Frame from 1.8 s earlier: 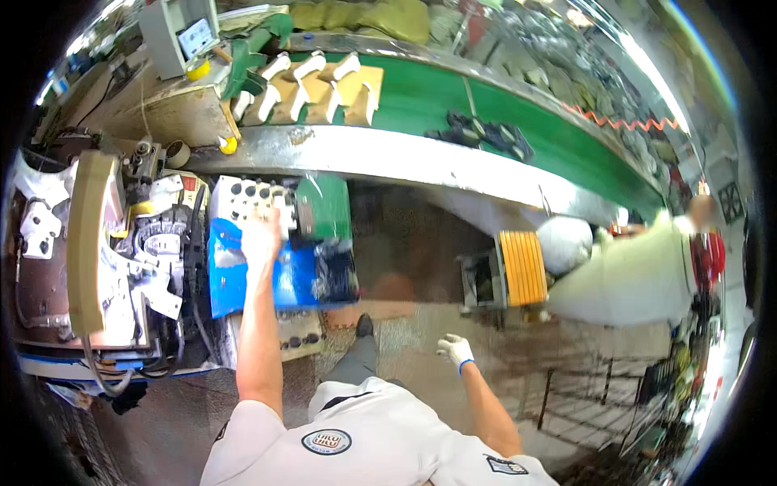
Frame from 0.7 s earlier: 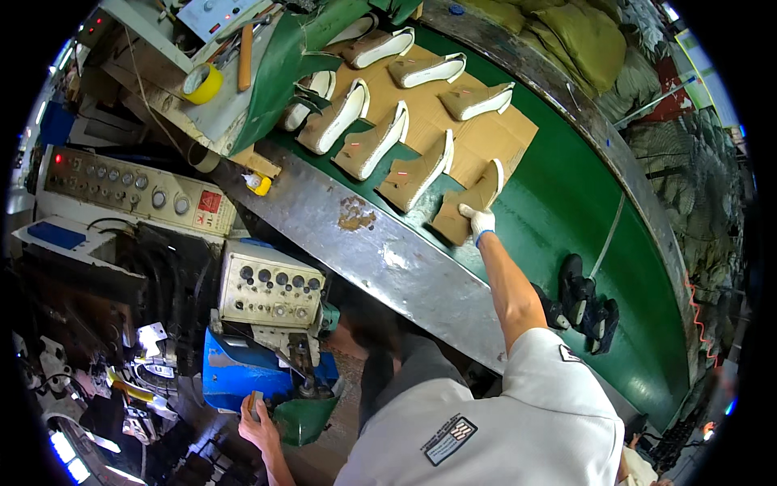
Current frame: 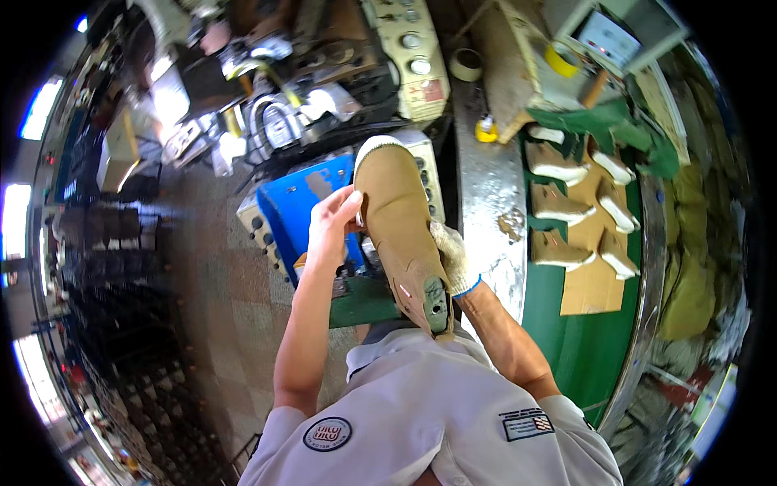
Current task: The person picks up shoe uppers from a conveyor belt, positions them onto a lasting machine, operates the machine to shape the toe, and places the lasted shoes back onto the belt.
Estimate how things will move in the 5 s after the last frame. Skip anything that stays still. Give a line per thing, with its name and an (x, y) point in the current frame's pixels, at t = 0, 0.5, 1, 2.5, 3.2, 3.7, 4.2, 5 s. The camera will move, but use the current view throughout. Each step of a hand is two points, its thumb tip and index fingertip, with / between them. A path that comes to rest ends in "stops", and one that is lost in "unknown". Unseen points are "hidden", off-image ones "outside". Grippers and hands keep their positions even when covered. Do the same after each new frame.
tan shoe upper on last: (401, 231) (292, 194) (278, 169) (286, 165) (282, 181) (282, 183) (290, 177) (299, 267)
tan shoe upper on last: (560, 250) (560, 250) (560, 250) (560, 250) (554, 260) (551, 265) (543, 285) (306, 203)
left hand: (355, 196)/(362, 193) (271, 189)/(267, 181) (272, 179)/(293, 176) (273, 174)/(304, 173) (297, 198)/(267, 188) (285, 203)/(267, 187) (310, 209)/(277, 202) (278, 180)/(280, 167)
right hand: (434, 225)/(409, 220) (332, 172)/(320, 179) (308, 153)/(305, 154) (318, 149)/(311, 163) (514, 256)/(507, 258) (545, 254)/(546, 264) (558, 298)/(543, 282) (337, 182)/(332, 177)

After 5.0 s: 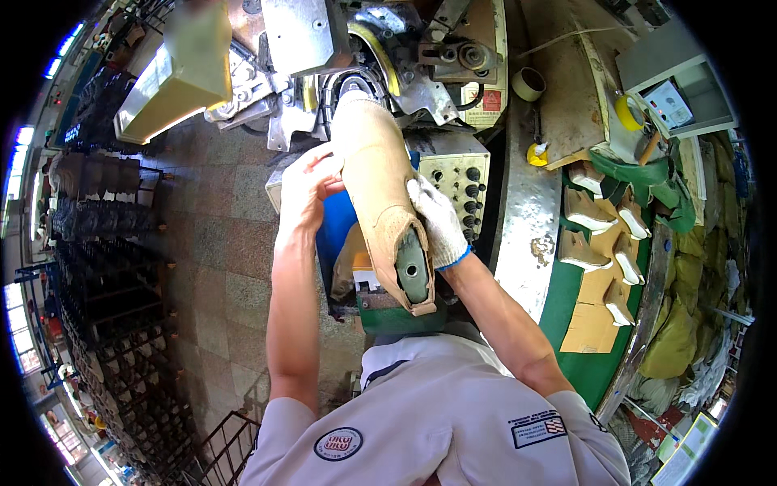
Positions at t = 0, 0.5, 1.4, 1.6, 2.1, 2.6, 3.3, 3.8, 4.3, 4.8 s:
tan shoe upper on last: (347, 261) (347, 261) hidden hidden (354, 260) (335, 272) (563, 288) (578, 329) (575, 339) (575, 339)
tan shoe upper on last: (380, 194) (359, 150) (359, 155) (362, 155) (370, 183) (370, 183) (370, 183) (316, 157) (361, 235) hidden
tan shoe upper on last: (583, 252) (583, 252) (583, 252) (583, 252) (583, 252) (583, 252) (583, 252) (583, 252) (580, 263) (525, 236)
left hand: (338, 159)/(337, 144) (330, 144)/(317, 135) (334, 158)/(363, 160) (336, 159)/(366, 161) (366, 273)/(355, 263) (340, 295)/(329, 279) (445, 266)/(444, 255) (331, 173)/(311, 157) (302, 233)/(292, 228) (465, 194)/(458, 178)
right hand: (412, 178)/(397, 168) (390, 145)/(377, 141) (392, 150)/(381, 152) (391, 152)/(383, 152) (501, 211)/(495, 201) (507, 231)/(499, 213) (584, 272)/(565, 243) (571, 311)/(588, 317) (572, 255)/(572, 259) (536, 245)/(508, 224)

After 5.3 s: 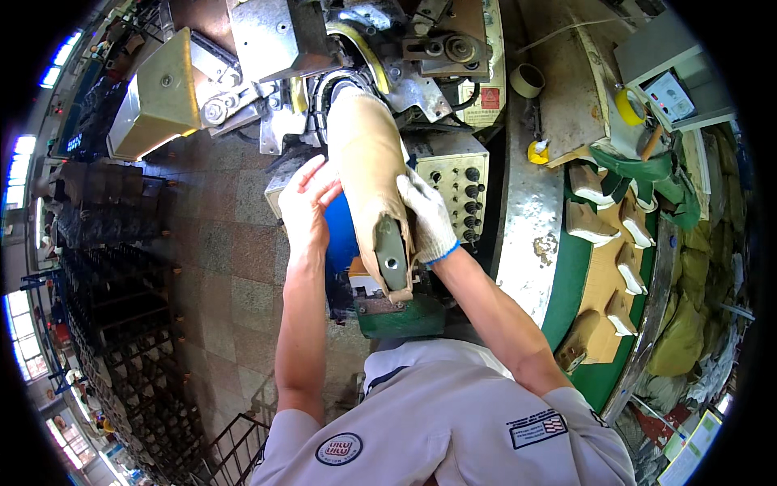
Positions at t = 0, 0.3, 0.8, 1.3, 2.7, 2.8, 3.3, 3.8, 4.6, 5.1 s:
tan shoe upper on last: hidden hidden hidden hidden (400, 322) (421, 308) (567, 316) (580, 328) (580, 328) (572, 328)
tan shoe upper on last: (370, 188) (350, 163) (351, 159) (355, 163) (357, 167) (357, 167) (348, 171) (448, 259) (584, 308) (569, 307)
left hand: (329, 174)/(321, 160) (317, 165)/(319, 155) (327, 166)/(351, 168) (328, 168)/(352, 167) (362, 325)/(366, 303) (370, 310)/(370, 299) (335, 187)/(305, 169) (401, 307)/(397, 258) (421, 252)/(415, 240) (408, 276)/(399, 267)
right hand: (401, 178)/(390, 164) (375, 154)/(365, 148) (380, 152)/(370, 150) (378, 160)/(372, 157) (459, 276)/(401, 247) (464, 270)/(419, 243) (570, 287)/(577, 291) (563, 290)/(571, 281) (591, 278)/(592, 274) (594, 303)/(593, 311)

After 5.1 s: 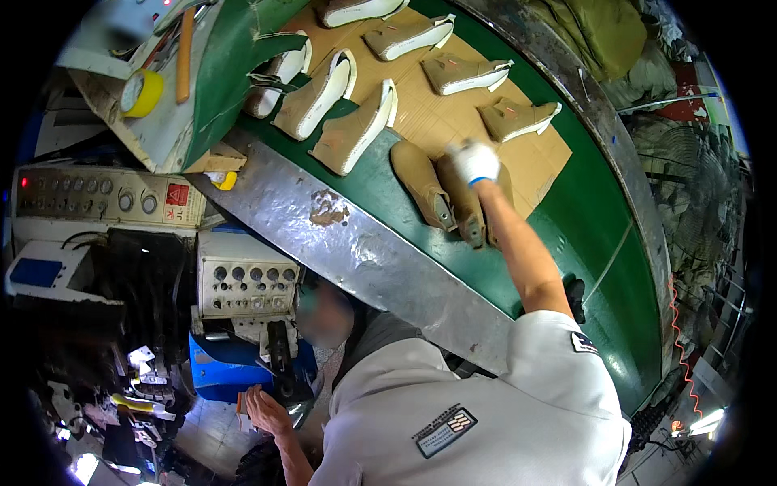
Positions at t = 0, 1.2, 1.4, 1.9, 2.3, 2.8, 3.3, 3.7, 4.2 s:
tan shoe upper on last: (354, 131) (255, 326) (227, 362) (191, 384) (187, 384) (185, 384) (186, 383) (185, 382) (191, 395)
left hand: (261, 393)/(258, 388) (195, 357)/(200, 341) (187, 384)/(189, 379) (179, 408)/(175, 401) (180, 407)/(185, 386) (180, 402)/(188, 384) (180, 400)/(190, 380) (182, 399)/(190, 378) (197, 423)/(199, 409)
right hand: (453, 147)/(469, 148) (250, 338)/(244, 327) (209, 371)/(209, 360) (174, 390)/(175, 379) (172, 389)/(174, 376) (171, 388)/(166, 363) (176, 381)/(178, 370) (177, 379)/(181, 370) (214, 344)/(213, 320)

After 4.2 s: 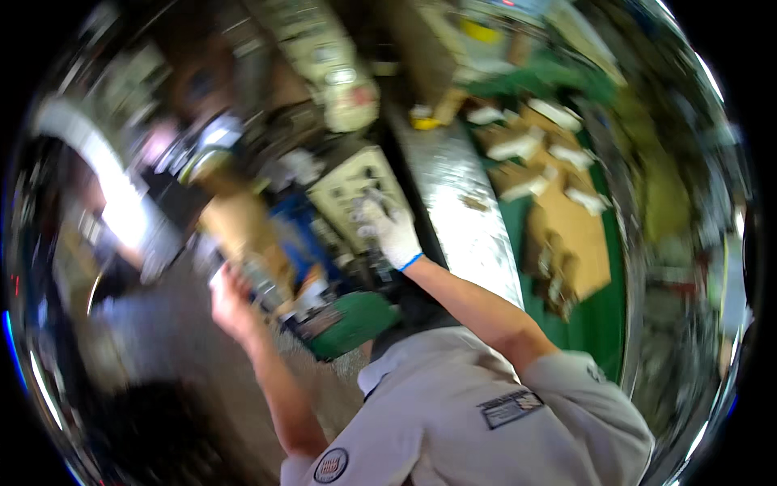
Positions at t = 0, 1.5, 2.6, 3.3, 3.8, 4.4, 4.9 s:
tan shoe upper on last: (246, 237) (233, 220) hidden hidden (307, 280) (256, 334) (440, 238)
tan shoe upper on last: (522, 182) (370, 238) (245, 222) (246, 222) (249, 231) stops
left hand: (221, 271)/(230, 261) (258, 261)/(224, 255) (234, 233)/(252, 223) (235, 231)/(259, 229) (332, 289)/(325, 286) (282, 345)/(241, 340) (261, 283)/(233, 270)
right hand: (370, 203)/(368, 190) (406, 226)/(382, 222) (270, 196)/(265, 200) (273, 196)/(268, 205) (389, 222)/(385, 208) (337, 287)/(332, 251) (456, 206)/(446, 190)

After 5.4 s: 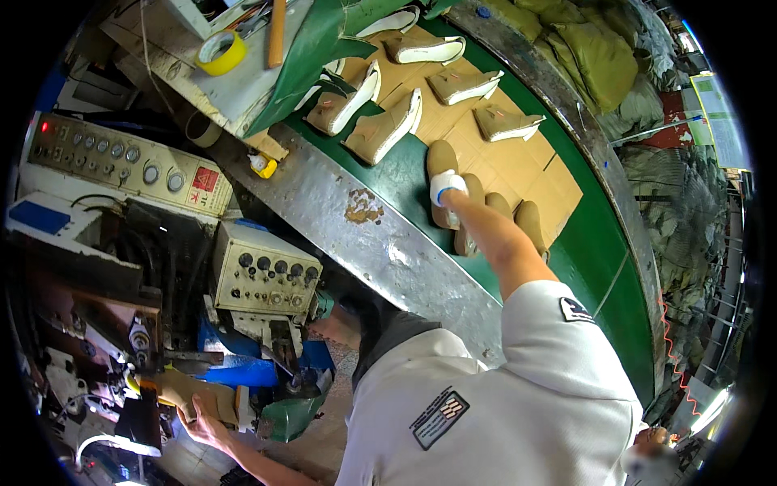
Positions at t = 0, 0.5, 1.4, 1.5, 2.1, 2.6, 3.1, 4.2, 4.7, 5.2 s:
tan shoe upper on last: (194, 395) (222, 392) hidden hidden hidden hidden hidden (285, 350) (423, 175) hidden
tan shoe upper on last: (384, 129) (385, 130) (205, 399) (197, 400) (180, 391) (181, 390) (184, 394) (184, 394) (189, 394) hidden
left hand: (191, 398)/(178, 401) (221, 430)/(212, 428) (197, 387)/(194, 379) (193, 392)/(189, 384) (188, 388)/(196, 368) (189, 383)/(201, 362) (297, 354)/(306, 345) (219, 424)/(215, 414) (193, 396)/(174, 414) (218, 417)/(198, 416)
right hand: (432, 190)/(445, 181) (372, 130)/(408, 136) (208, 363)/(209, 361) (198, 366)/(199, 362) (181, 357)/(185, 353) (183, 352)/(186, 354) (261, 320)/(252, 311) (252, 365)/(242, 352) (403, 178)/(425, 163) (505, 135)/(512, 150)

